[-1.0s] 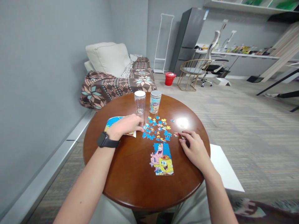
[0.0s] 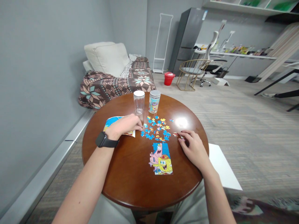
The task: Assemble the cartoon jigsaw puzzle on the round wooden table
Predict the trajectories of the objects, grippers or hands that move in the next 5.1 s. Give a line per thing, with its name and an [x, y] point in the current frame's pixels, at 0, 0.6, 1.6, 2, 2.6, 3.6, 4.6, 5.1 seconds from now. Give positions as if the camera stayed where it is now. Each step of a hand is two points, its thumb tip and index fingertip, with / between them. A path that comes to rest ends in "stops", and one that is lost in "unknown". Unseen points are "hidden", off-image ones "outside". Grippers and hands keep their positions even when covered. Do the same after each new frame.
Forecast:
blue and pink puzzle piece: hidden hidden hidden hidden [158, 128] [158, 130] [155, 133] [152, 148]
right hand: [180, 139]/[178, 134] [180, 138]/[178, 134] [181, 138]/[177, 134] [181, 138]/[178, 134] [160, 130]/[158, 127] [159, 131]/[158, 131] [157, 135]/[155, 135] [152, 149]/[150, 146]

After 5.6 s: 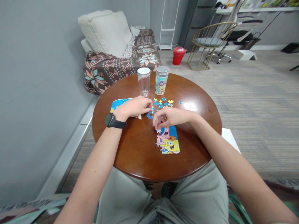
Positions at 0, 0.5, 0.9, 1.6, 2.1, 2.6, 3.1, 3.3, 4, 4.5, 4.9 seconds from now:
left hand: [152, 110]/[149, 111] [151, 110]/[149, 111] [151, 109]/[149, 110] [151, 110]/[150, 110] [151, 110]/[149, 111] [151, 110]/[149, 111] [155, 116]/[152, 117] [160, 129]/[164, 127] [163, 138]/[169, 131] [153, 107]/[151, 109] [149, 108]/[148, 110]
right hand: [157, 130]/[155, 128] [157, 130]/[154, 129] [158, 131]/[154, 130] [158, 132]/[153, 132] [158, 134]/[154, 131] [159, 132]/[156, 129] [159, 109]/[163, 118] [165, 95]/[169, 112] [185, 77]/[180, 97] [170, 99]/[169, 101] [163, 108]/[160, 105]

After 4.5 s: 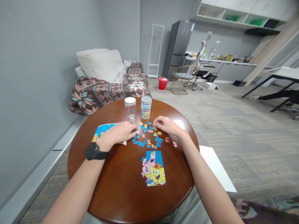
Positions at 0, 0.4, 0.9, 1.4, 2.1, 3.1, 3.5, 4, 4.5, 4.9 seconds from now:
left hand: [139, 133]/[137, 134] [135, 133]/[134, 135] [132, 136]/[132, 137] [130, 133]/[131, 135] [135, 135]/[134, 138] [140, 131]/[139, 131] [141, 132]/[139, 133] [138, 132]/[137, 133] [137, 129]/[141, 130] [137, 131]/[138, 132]
right hand: [155, 124]/[154, 126] [148, 133]/[146, 130] [154, 127]/[152, 128] [157, 125]/[155, 126] [164, 118]/[163, 121] [164, 120]/[163, 123] [164, 121]/[163, 124] [165, 120]/[164, 123] [166, 121]/[165, 123] [163, 127]/[160, 124]

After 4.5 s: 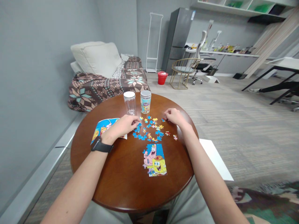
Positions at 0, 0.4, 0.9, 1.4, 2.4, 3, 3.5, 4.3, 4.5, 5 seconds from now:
blue puzzle piece: hidden [159, 133] [159, 133] [157, 134] [145, 147] [145, 147] [145, 142] hidden hidden hidden
left hand: [138, 124]/[141, 124] [137, 126]/[138, 127] [139, 126]/[140, 126] [140, 129]/[138, 131] [140, 131]/[136, 133] stops
right hand: [166, 115]/[164, 117] [163, 120]/[160, 118] [161, 137]/[161, 132] [156, 138]/[157, 136] [146, 146]/[144, 148] [146, 146]/[144, 148] [145, 143]/[143, 143] [152, 135]/[147, 135] [151, 137]/[148, 137] [150, 139]/[147, 139]

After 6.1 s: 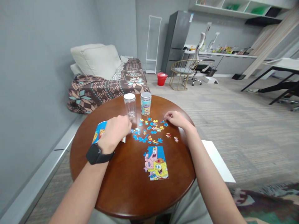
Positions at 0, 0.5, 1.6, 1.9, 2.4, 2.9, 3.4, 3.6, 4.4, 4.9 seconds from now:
blue edge puzzle piece: hidden hidden [150, 128] [150, 128] [151, 130] [145, 147] [146, 148] [146, 148] stops
left hand: [127, 121]/[125, 125] [123, 128]/[122, 134] [132, 127]/[131, 130] [133, 127]/[131, 130] [135, 128]/[132, 131] [136, 129]/[134, 132] [140, 141]/[134, 139] [144, 150]/[135, 141] [145, 152]/[137, 144] [146, 154]/[138, 146]
right hand: [168, 118]/[164, 119] [161, 120]/[158, 122] [155, 124]/[155, 125] [151, 129]/[149, 127] [153, 130]/[151, 130] [146, 148]/[144, 147] [146, 150]/[144, 147] [146, 148]/[145, 147] [147, 149]/[144, 150] [148, 149]/[146, 150]

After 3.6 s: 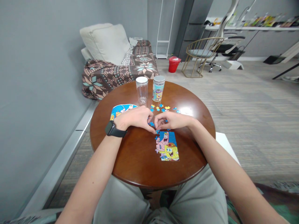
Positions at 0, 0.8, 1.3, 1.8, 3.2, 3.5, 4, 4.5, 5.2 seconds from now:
left hand: [155, 133]/[147, 125] [156, 136]/[148, 128] [157, 138]/[149, 130] [157, 137]/[147, 129] [158, 139]/[149, 130] [156, 124]/[148, 123] [154, 126]/[150, 121] [148, 119]/[145, 120] [151, 118]/[146, 121]
right hand: [157, 131]/[157, 130] [159, 133]/[155, 133] [160, 133]/[157, 133] [159, 134]/[156, 135] [161, 112]/[163, 117] [163, 109]/[167, 114] [168, 129]/[173, 125] [174, 100]/[174, 109] [175, 109]/[175, 108]

